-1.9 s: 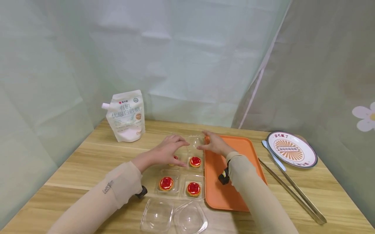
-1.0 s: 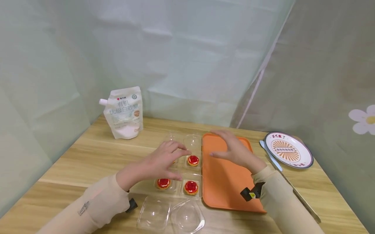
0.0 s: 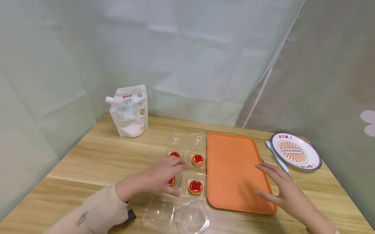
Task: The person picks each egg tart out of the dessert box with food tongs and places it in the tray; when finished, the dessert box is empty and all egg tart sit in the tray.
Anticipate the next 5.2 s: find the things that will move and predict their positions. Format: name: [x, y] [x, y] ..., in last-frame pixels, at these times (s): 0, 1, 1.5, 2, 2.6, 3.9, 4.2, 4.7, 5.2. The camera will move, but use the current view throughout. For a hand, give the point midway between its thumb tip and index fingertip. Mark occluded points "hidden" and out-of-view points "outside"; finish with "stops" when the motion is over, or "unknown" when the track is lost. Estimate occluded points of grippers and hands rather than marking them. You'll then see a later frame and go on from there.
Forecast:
metal food tongs: [303, 193] [303, 193] [288, 180] [287, 175] [293, 165] [259, 183] [251, 187] [244, 188] [242, 189]
right hand: [250, 178] [286, 179] [285, 184] [288, 182] [286, 174] [237, 188] [231, 190] [225, 190] [223, 190]

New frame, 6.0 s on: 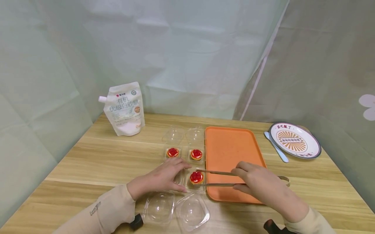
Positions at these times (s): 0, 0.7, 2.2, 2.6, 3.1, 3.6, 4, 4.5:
metal food tongs: [240, 179] [259, 176] [285, 183] [284, 178] [267, 169] [233, 170] [216, 172] [209, 171]
red-topped egg tart: [196, 177] [212, 168] [239, 171] stops
left hand: [184, 179] [183, 179] [183, 180] [183, 179] [171, 172] [159, 173] stops
right hand: [226, 182] [246, 178] [272, 185] [273, 180] [255, 171] [222, 172] [205, 174] [198, 174]

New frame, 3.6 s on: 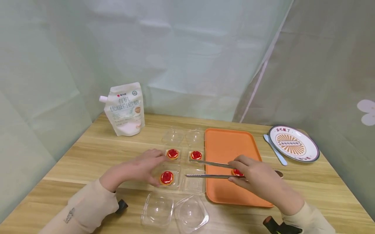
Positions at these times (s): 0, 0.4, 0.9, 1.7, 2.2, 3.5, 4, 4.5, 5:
metal food tongs: [233, 172] [216, 173] [209, 173] [207, 173] [213, 170] [261, 178] [264, 184] [264, 185] [258, 178]
red-topped egg tart: [167, 177] [167, 177] [167, 177] [169, 177] [174, 171] [218, 169] [222, 175] stops
left hand: [159, 174] [156, 174] [157, 176] [157, 176] [157, 176] [157, 176] [158, 176] [157, 175] [163, 165]
right hand: [222, 174] [205, 175] [198, 175] [195, 175] [202, 171] [249, 182] [252, 187] [253, 188] [248, 180]

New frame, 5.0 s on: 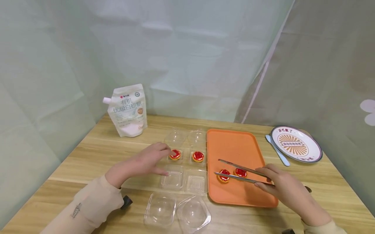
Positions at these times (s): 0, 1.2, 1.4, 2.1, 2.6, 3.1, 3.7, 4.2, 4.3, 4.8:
metal food tongs: [260, 178] [235, 161] [234, 159] [231, 158] [231, 158] [237, 156] [253, 155] [266, 163] [267, 165] [271, 169]
red-topped egg tart: [198, 157] [198, 157] [198, 157] [199, 157] [200, 157] [202, 153] [218, 150] [230, 156] [232, 157] [234, 161]
left hand: [165, 165] [187, 155] stops
right hand: [250, 180] [225, 163] [224, 162] [220, 162] [220, 161] [224, 158] [240, 158] [253, 165] [254, 167] [258, 171]

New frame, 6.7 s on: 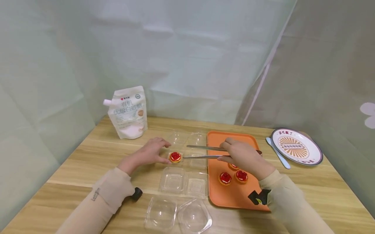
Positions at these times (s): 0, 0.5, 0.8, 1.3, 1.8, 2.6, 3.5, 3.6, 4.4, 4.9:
metal food tongs: [223, 153] [210, 146] [208, 146] [207, 149] [208, 150] [205, 151] [219, 149] [223, 150] [248, 158] [258, 167]
red-topped egg tart: [175, 157] [175, 157] [175, 157] [175, 157] [176, 155] [173, 157] [182, 152] [186, 152] [207, 153] [217, 161]
right hand: [214, 156] [201, 152] [199, 152] [198, 155] [199, 154] [196, 157] [208, 155] [212, 155] [236, 161] [245, 171]

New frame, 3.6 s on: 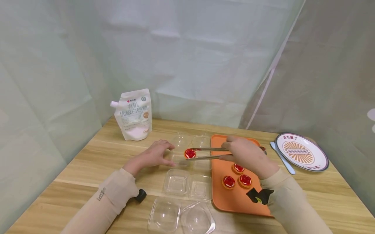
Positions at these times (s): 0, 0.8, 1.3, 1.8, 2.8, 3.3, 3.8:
metal food tongs: [227, 153] [252, 162] [262, 171] [262, 175] [262, 174] [278, 172] [294, 180]
red-topped egg tart: [190, 154] [211, 156] [221, 164] [222, 168] stops
right hand: [216, 158] [240, 164] [249, 174] [250, 178] [253, 175] [271, 174] [288, 184]

